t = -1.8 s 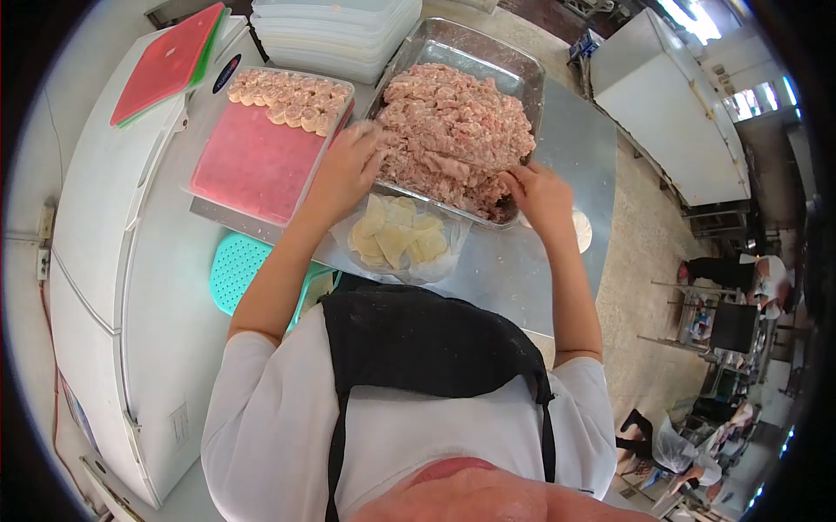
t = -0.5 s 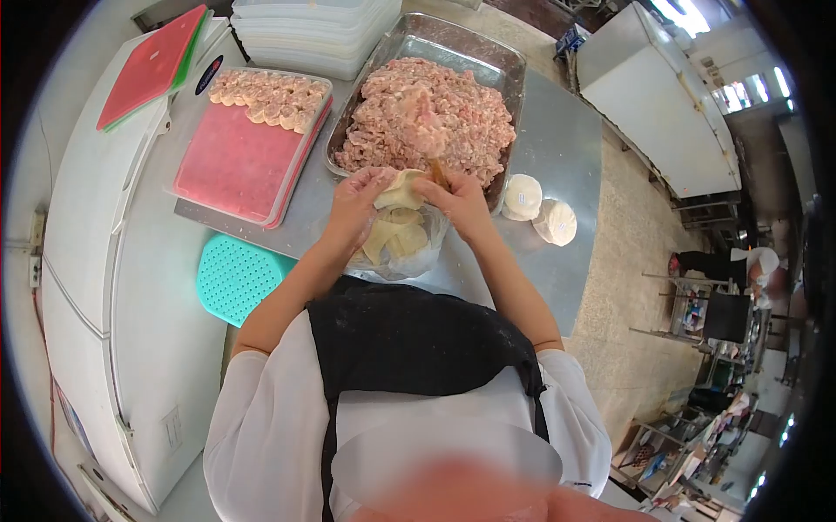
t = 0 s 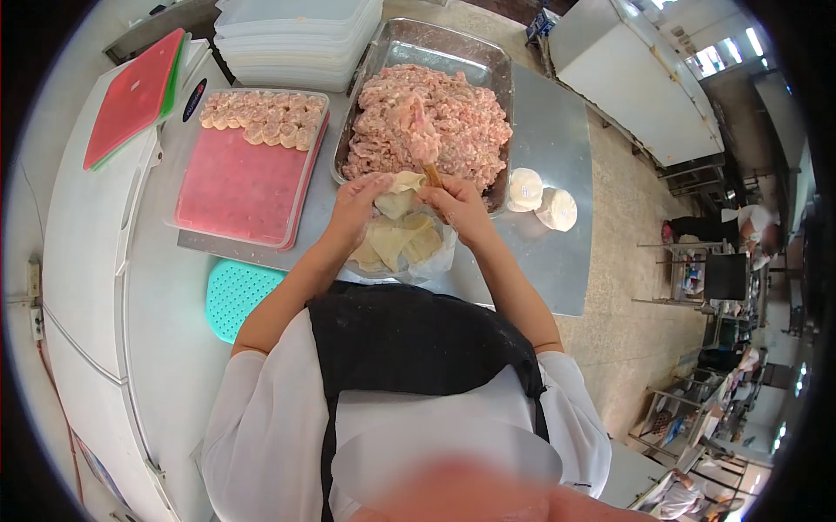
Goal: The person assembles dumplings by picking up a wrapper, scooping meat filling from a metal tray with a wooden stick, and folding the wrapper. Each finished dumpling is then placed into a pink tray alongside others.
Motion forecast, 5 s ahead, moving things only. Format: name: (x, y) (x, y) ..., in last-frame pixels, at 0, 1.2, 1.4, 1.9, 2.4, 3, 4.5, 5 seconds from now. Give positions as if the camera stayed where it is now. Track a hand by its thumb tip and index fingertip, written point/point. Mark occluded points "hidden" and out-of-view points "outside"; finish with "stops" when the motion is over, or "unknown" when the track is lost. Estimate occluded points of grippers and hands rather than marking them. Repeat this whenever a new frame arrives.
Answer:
wooden spreading stick: (431, 174) (451, 193) (437, 182) (437, 180) (438, 156) (517, 160) (402, 158) (427, 181)
dumpling wrapper, filled with meat: (400, 192) (398, 187) (417, 201) (365, 159) (381, 134) (452, 128) (316, 157) (224, 152)
left hand: (389, 182)/(398, 179) (380, 181)/(385, 180) (399, 188)/(405, 185) (349, 136)/(361, 131) (338, 104)/(389, 104) (464, 139)/(456, 105) (336, 181)/(334, 152) (234, 166)/(225, 139)
right hand: (422, 192)/(418, 199) (434, 218)/(448, 218) (422, 206)/(435, 207) (434, 200)/(435, 208) (468, 184)/(472, 174) (536, 170)/(529, 173) (427, 186)/(430, 172) (436, 224)/(439, 210)

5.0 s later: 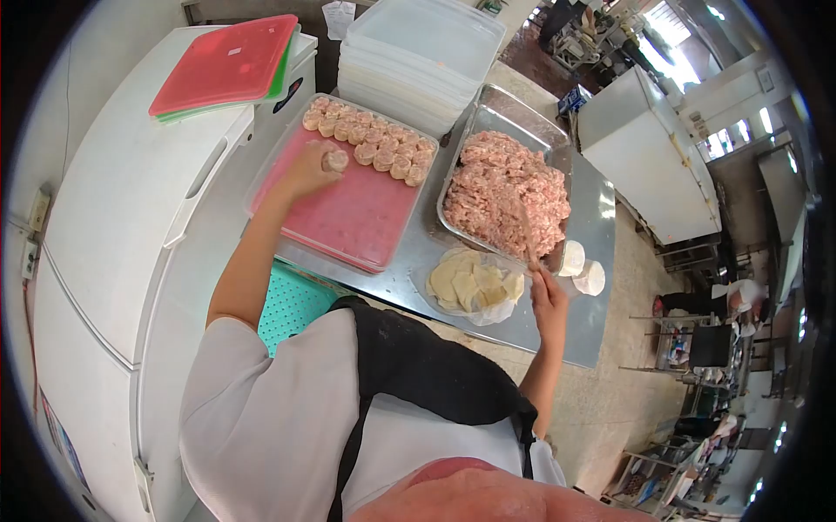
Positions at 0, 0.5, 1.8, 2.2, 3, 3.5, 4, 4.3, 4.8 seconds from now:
wooden spreading stick: (530, 241) (562, 267) (531, 259) (533, 250) (536, 227) (592, 232) (567, 235) (551, 222) (563, 240)
dumpling wrapper, filled with meat: (336, 161) hidden (349, 150) stops
dumpling wrapper, filled with meat: hidden hidden (503, 291) (472, 263) (506, 192) (567, 211) (547, 222) (534, 208) (520, 218)
left hand: (344, 178)/(336, 148) (357, 152)/(354, 117) (498, 277)/(497, 273) (475, 263)/(477, 260) (489, 157)/(510, 165) (563, 199)/(556, 181) (547, 236)/(545, 217) (538, 221)/(527, 201) (525, 237)/(522, 209)
right hand: (535, 277)/(533, 266) (560, 301)/(552, 295) (540, 263)/(543, 270) (508, 233)/(516, 240) (551, 256)/(551, 245) (599, 253)/(593, 244) (581, 249)/(574, 242) (568, 243)/(565, 236) (582, 265)/(577, 253)

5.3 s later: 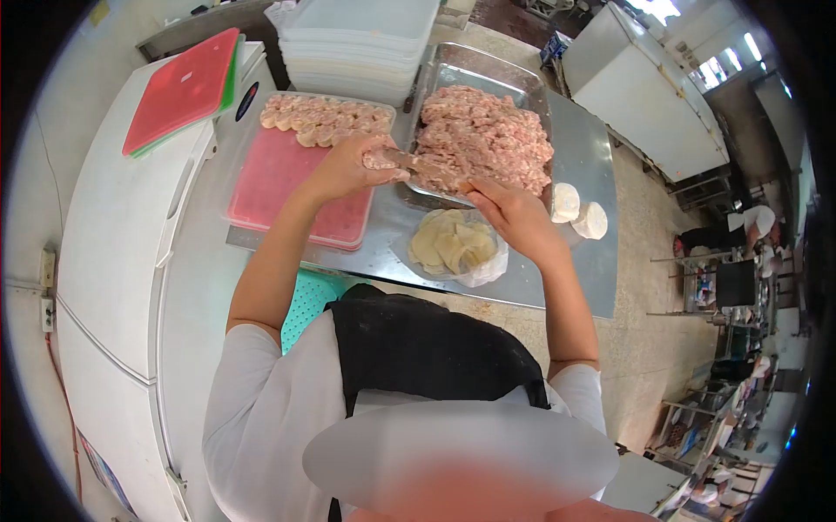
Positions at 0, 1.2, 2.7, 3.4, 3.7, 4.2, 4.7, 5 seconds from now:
wooden spreading stick: (438, 175) (515, 206) (508, 201) (482, 149) (507, 155) (557, 178) (542, 175) (539, 186)
dumpling wrapper, filled with meat: (379, 159) (284, 131) (291, 137) stops
dumpling wrapper, filled with meat: hidden hidden (464, 232) (442, 129) (467, 133) (528, 163) (497, 148) (508, 171)
left hand: (395, 183)/(391, 151) (298, 136)/(296, 108) (464, 227)/(462, 221) (413, 100)/(448, 111) (443, 100)/(462, 112) (539, 183)/(549, 155) (509, 167)/(498, 141) (521, 193)/(521, 159)
right hand: (476, 203)/(475, 191) (535, 223)/(535, 219) (525, 205)/(529, 211) (519, 191)/(517, 180) (544, 188)/(540, 171) (587, 203)/(576, 193) (567, 189)/(561, 180) (571, 208)/(561, 195)

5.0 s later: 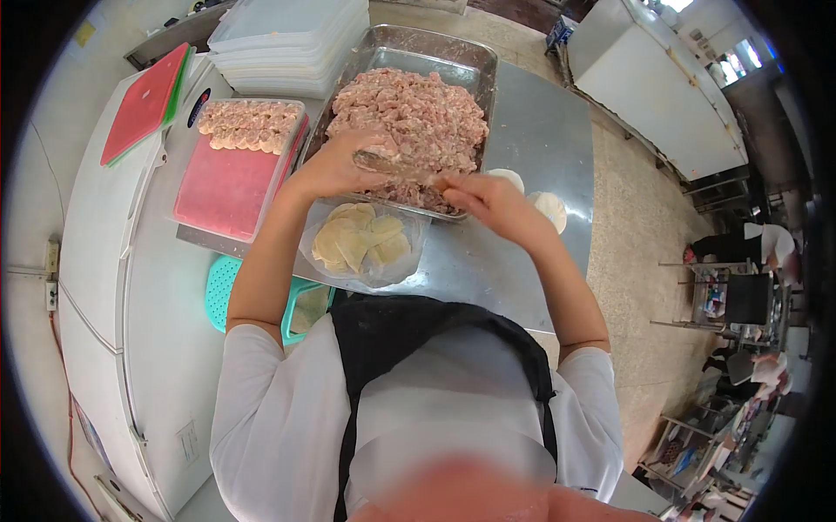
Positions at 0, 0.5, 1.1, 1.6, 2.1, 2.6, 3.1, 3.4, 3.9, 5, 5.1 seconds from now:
wooden spreading stick: (408, 174) (301, 157) (378, 212) (413, 207) (442, 179) (429, 195) (414, 183) (375, 190) (346, 183) (409, 155) (410, 150)
dumpling wrapper, filled with meat: (372, 159) (276, 146) (198, 148) (202, 145) stops
dumpling wrapper, filled with meat: hidden hidden hidden hidden hidden (351, 215) (320, 202) (296, 198) (275, 190) (368, 137) (368, 135)
left hand: (385, 184)/(393, 143) (287, 165)/(289, 129) (203, 155)/(191, 134) (209, 142)/(206, 121) (373, 240)/(378, 227) (348, 215)/(354, 208) (321, 195)/(325, 186) (299, 189)/(303, 185) (267, 178)/(282, 173) (330, 107)/(370, 100) (338, 103)/(371, 97)
right hand: (453, 199)/(447, 183) (345, 182)/(351, 163) (378, 242)/(383, 234) (427, 215)/(443, 220) (462, 192)/(477, 199) (455, 199)/(466, 205) (437, 192)/(445, 198) (394, 197)/(402, 199) (353, 189)/(370, 195) (455, 181)/(458, 167) (455, 176)/(454, 162)

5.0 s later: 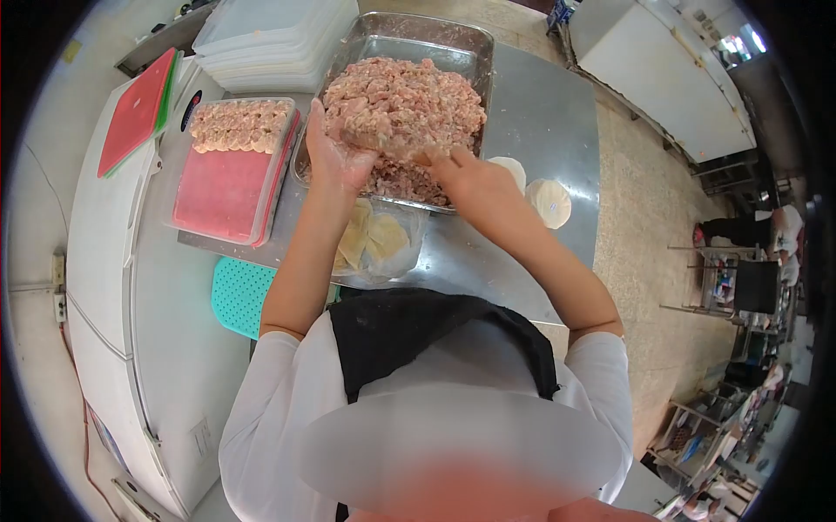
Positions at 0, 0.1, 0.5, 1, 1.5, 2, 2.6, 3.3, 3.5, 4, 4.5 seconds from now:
wooden spreading stick: (398, 150) (400, 145) (421, 140) (428, 136) (358, 145) (330, 161) (347, 172) (397, 181) (410, 176) (362, 146) (347, 182)
dumpling wrapper, filled with meat: (357, 133) (355, 132) (372, 132) (365, 133) (320, 146) (194, 160) (192, 154) stops
dumpling wrapper, filled with meat: hidden hidden hidden hidden hidden hidden hidden hidden hidden (318, 214) (266, 166)
left hand: (314, 105)/(357, 94) (321, 101)/(357, 91) (389, 147)/(388, 101) (376, 148)/(372, 124) (331, 166)/(324, 129) (199, 167)/(188, 144) (186, 148)/(183, 130) (383, 248)/(388, 236) (383, 247)/(383, 235) (324, 217)/(316, 206) (259, 172)/(258, 158)
right hand: (449, 176)/(452, 160) (449, 170)/(448, 155) (464, 170)/(456, 163) (460, 158)/(455, 142) (401, 177)/(403, 157) (335, 177)/(343, 166) (366, 182)/(380, 173) (411, 185)/(423, 192) (423, 180)/(437, 180) (380, 147)/(392, 146) (359, 185)/(370, 190)

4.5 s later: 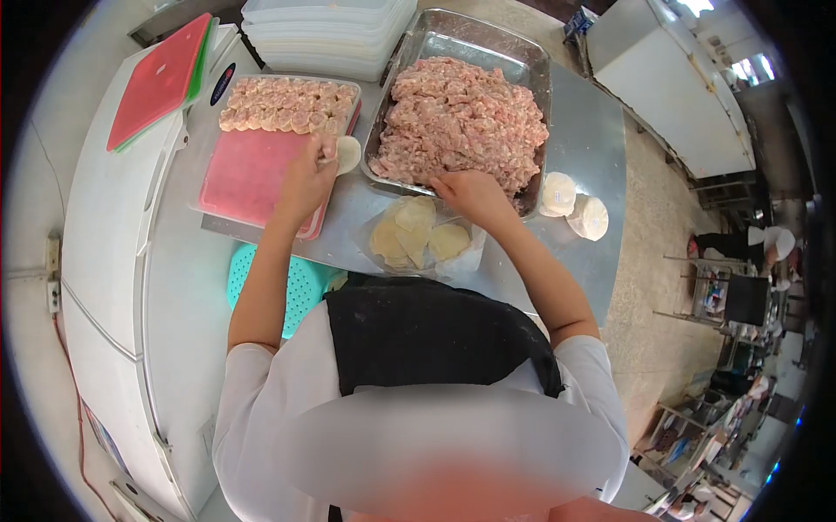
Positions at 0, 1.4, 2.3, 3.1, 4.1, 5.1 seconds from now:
wooden spreading stick: (426, 181) (526, 166) (503, 171) (347, 171) (415, 154) (496, 184)
dumpling wrapper, filled with meat: (344, 154) (470, 138) (449, 162) (292, 163) hidden (335, 148)
left hand: (335, 160)/(335, 144) (478, 151)/(469, 106) (461, 182)/(468, 137) (308, 186)/(307, 153) (330, 167)/(334, 149) (411, 217)/(409, 211)
right hand: (441, 187)/(448, 192) (550, 178)/(537, 171) (539, 193)/(531, 178) (386, 192)/(388, 174) (452, 158)/(462, 159) (513, 191)/(520, 196)

